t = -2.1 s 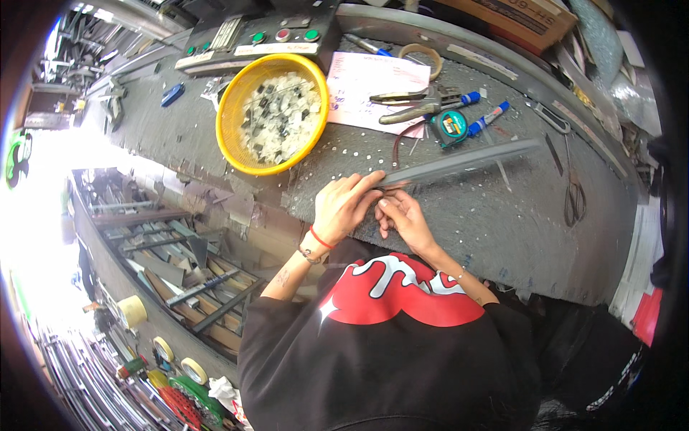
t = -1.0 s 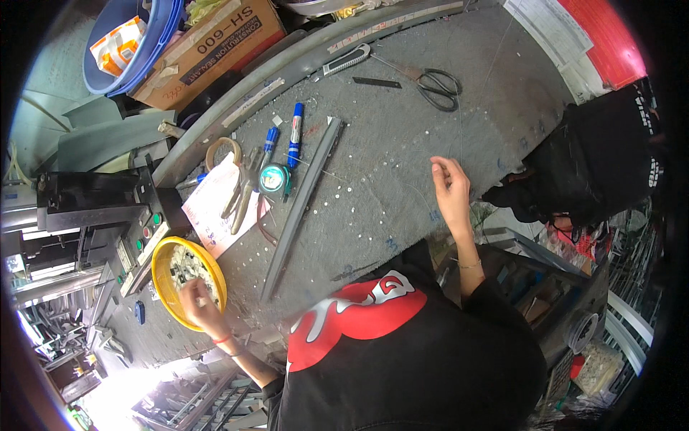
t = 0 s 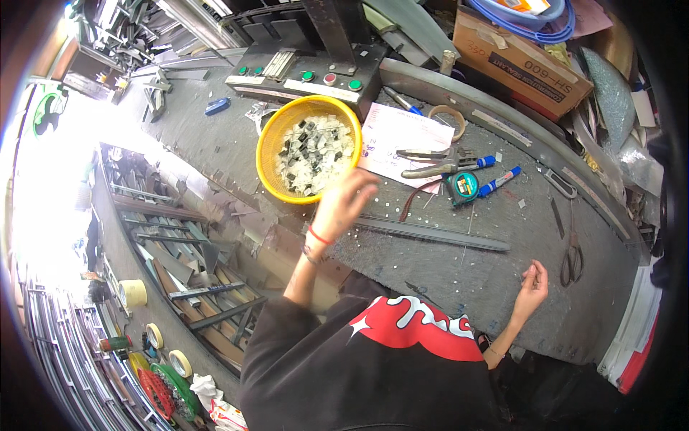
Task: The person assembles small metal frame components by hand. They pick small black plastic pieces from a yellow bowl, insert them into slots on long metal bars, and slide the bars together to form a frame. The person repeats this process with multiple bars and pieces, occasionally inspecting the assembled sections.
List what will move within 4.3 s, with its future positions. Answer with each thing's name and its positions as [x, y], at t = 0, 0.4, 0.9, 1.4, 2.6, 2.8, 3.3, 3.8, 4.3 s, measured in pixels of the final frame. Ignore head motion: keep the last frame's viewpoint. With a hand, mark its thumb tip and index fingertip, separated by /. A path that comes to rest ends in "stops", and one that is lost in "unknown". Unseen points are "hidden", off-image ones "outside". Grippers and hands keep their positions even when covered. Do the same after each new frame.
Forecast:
small black plastic piece: hidden hidden hidden hidden hidden [542, 288] [540, 293] [525, 295] [512, 287]
thin gray cord: [466, 232] [471, 230] hidden hidden hidden hidden [537, 305] [524, 302] [511, 299]
left hand: [372, 192]/[372, 183] [303, 144]/[306, 139] [287, 150]/[295, 145] [293, 129]/[298, 123] [464, 228]/[470, 217] [535, 290]/[545, 280] [539, 284]/[546, 287] [518, 292]/[528, 286] [505, 280]/[516, 280]
right hand: [532, 267]/[531, 263] [544, 279]/[544, 275] [545, 284]/[545, 280] [543, 275]/[543, 271] [522, 293]/[521, 290] [532, 318]/[531, 314] [536, 309]/[531, 309] [525, 305]/[517, 305] [510, 303]/[504, 301]

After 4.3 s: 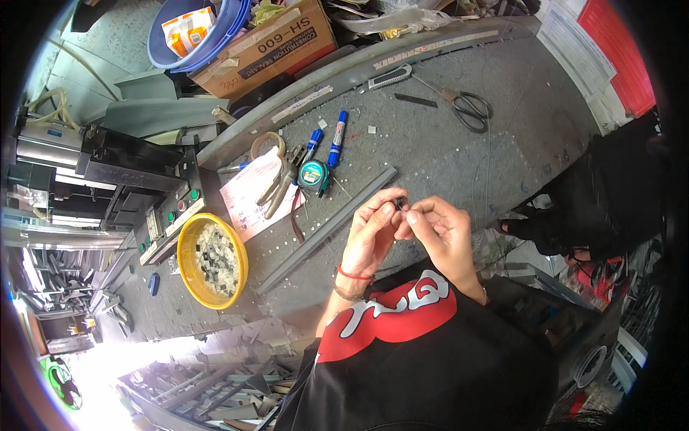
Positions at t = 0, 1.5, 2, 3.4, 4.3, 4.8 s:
thin gray cord: [409, 211] [372, 221] [371, 218] hidden [252, 234] hidden
left hand: [383, 207]/[401, 193] [351, 220]/[342, 212] [352, 220]/[342, 212] [349, 209]/[347, 209] [366, 206]/[366, 206] [348, 208]/[348, 202]
right hand: [410, 216]/[407, 219] [387, 233]/[385, 237] [383, 234]/[380, 239] [353, 195]/[358, 190] [219, 190]/[227, 201] [313, 236]/[321, 224]

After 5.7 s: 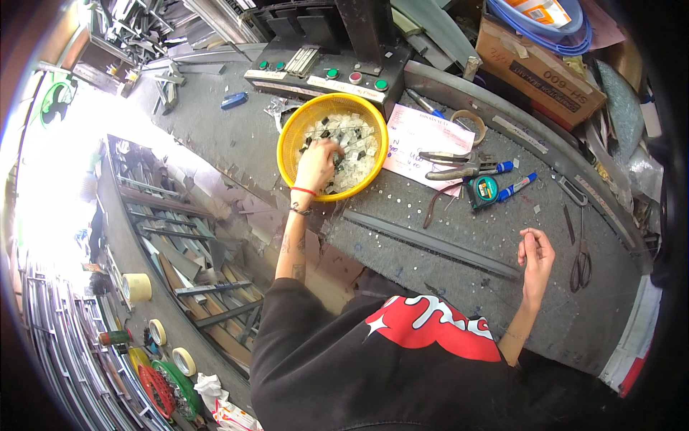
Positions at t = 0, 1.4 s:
left hand: [330, 152]/[338, 152] [446, 225]/[446, 195]
right hand: [527, 233]/[521, 233] [500, 246]/[498, 242]

